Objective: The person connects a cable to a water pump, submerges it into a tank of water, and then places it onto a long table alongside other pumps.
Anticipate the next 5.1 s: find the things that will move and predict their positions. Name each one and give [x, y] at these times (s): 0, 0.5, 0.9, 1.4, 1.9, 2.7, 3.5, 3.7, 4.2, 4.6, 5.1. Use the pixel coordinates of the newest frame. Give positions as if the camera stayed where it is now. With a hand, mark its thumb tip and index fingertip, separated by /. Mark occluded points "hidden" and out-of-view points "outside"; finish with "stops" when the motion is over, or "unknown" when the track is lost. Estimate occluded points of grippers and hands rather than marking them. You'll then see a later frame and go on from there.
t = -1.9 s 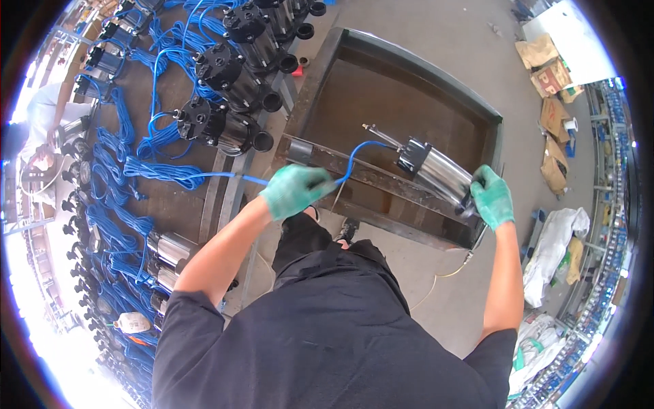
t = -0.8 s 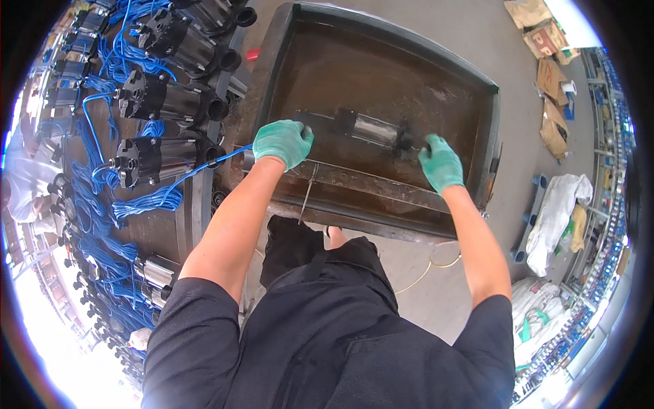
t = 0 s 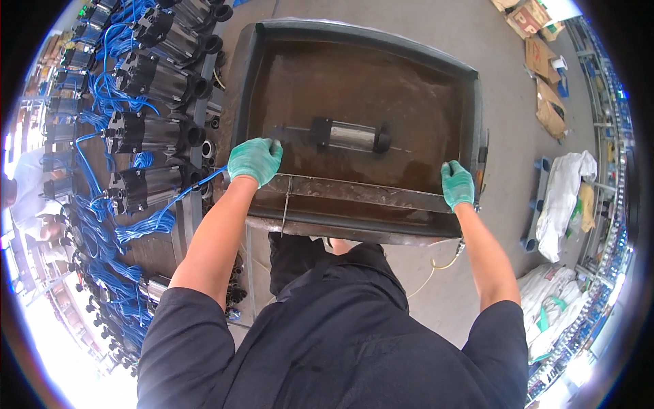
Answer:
steel and black water pump: [350, 136] [350, 136] [350, 136] [350, 136] [350, 136] [350, 136] [368, 139] [370, 141] [353, 142] stops
left hand: [278, 142]/[270, 152] [277, 142]/[268, 152] [276, 142]/[267, 152] [276, 142]/[267, 151] [276, 141]/[267, 151] [272, 141]/[264, 149] [379, 139]/[373, 137] [383, 135]/[378, 134] [353, 146]/[347, 141] stops

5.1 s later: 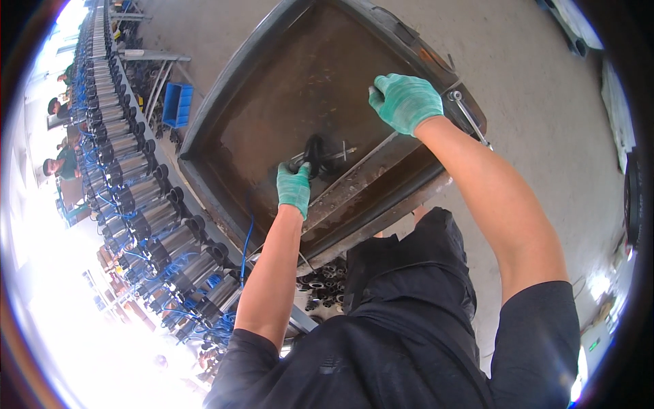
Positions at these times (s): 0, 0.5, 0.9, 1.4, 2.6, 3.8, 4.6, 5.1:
steel and black water pump: [308, 158] [264, 192] [257, 281] [299, 272] [322, 298] hidden hidden hidden
bundled blue power cord: hidden hidden [240, 337] [240, 337] [252, 353] [313, 379] hidden hidden
left hand: [307, 163]/[300, 162] [246, 209]/[238, 217] [242, 282]/[235, 293] [346, 237]/[332, 241] [407, 331]/[411, 327] [476, 299]/[476, 291] [509, 320]/[509, 313] [515, 300]/[514, 295]
right hand: [377, 90]/[386, 92] [375, 86]/[387, 88] [373, 86]/[385, 87] [373, 87]/[385, 82] [258, 304]/[249, 302] [285, 352]/[281, 355] outside [459, 390]/[460, 390]

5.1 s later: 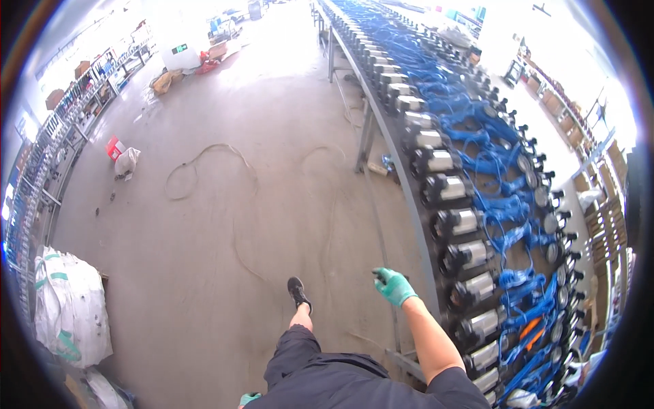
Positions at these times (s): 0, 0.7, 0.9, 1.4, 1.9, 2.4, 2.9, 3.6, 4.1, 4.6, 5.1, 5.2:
long blue test cable with red lead: hidden hidden hidden [323, 44] [323, 44] [323, 44] [322, 44] [326, 37] [326, 37] [322, 28] stops
left hand: [259, 390]/[259, 390] [218, 198]/[220, 202] [227, 204]/[228, 208] [236, 122]/[238, 125] [239, 84]/[241, 85] [251, 79]/[251, 81] [268, 35]/[269, 36] [323, 20]/[324, 20] [328, 16]/[328, 17] [330, 4]/[330, 5] stops
right hand: [379, 281]/[378, 273] [361, 224]/[363, 227] [351, 154]/[353, 156] [332, 107]/[334, 111] [321, 81]/[322, 84] [320, 28]/[321, 29] [330, 30]/[331, 31] [331, 31]/[332, 32] [332, 33]/[335, 34] [331, 29]/[331, 31] stops

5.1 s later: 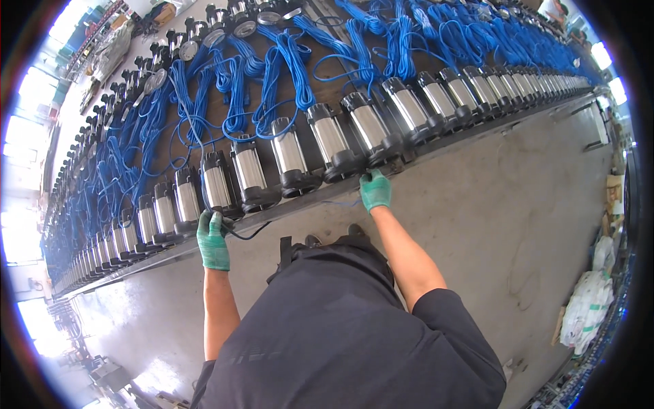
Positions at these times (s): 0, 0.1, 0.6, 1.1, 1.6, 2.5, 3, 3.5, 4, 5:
long blue test cable with red lead: [281, 216] [282, 216] [295, 234] [252, 236] [244, 195] [274, 103] [408, 108] [484, 123] [522, 136] [490, 78]
left hand: [217, 211]/[220, 212] [220, 210]/[222, 211] [223, 219]/[225, 218] [206, 206]/[211, 211] [229, 245]/[235, 237] [224, 224]/[219, 206] [199, 133]/[194, 113] [163, 57]/[199, 45] [118, 184]/[112, 183] outside
right hand: [365, 174]/[367, 172] [366, 172]/[367, 171] [366, 170]/[368, 167] [370, 170]/[364, 152] [176, 199]/[182, 195] unknown

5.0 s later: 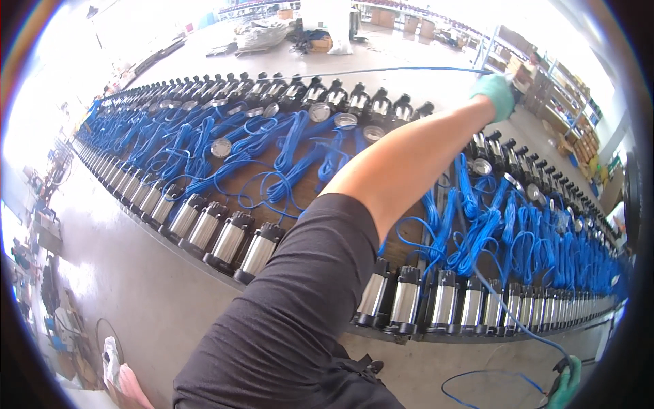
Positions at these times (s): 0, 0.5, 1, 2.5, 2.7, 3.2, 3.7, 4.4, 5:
long blue test cable with red lead: [516, 322] [534, 377] hidden hidden hidden hidden hidden hidden hidden

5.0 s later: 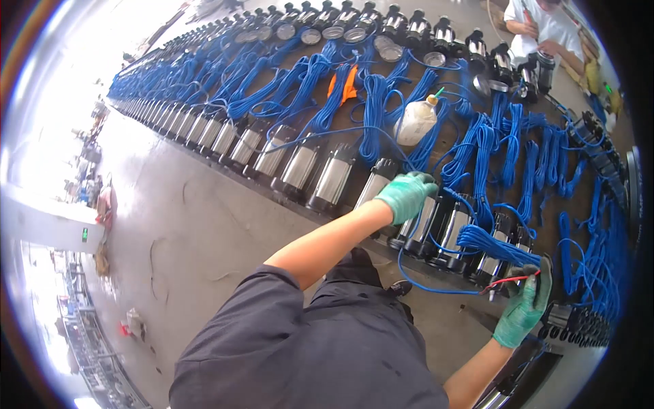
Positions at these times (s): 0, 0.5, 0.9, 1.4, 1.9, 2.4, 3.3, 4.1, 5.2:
bundled blue power cord: [496, 247] [496, 247] [496, 247] [522, 241] [522, 253] [523, 251] [514, 253] [509, 252] [509, 252]
long blue test cable with red lead: [424, 286] [436, 188] [339, 64] [419, 156] [409, 164] [429, 173] [442, 210] [447, 209] [436, 194]
left hand: [424, 201]/[438, 190] [427, 194]/[428, 187] [310, 5]/outside [392, 166]/[402, 157] [393, 196]/[402, 187] [436, 218]/[431, 201] [441, 226]/[444, 206] [442, 218]/[435, 206] [441, 203]/[428, 190]
right hand: [532, 275]/[543, 257] [443, 214]/[450, 180] [474, 263]/[477, 246] [488, 244]/[486, 212] [470, 243]/[474, 222] [465, 226]/[465, 213] [455, 231]/[458, 220] outside outside

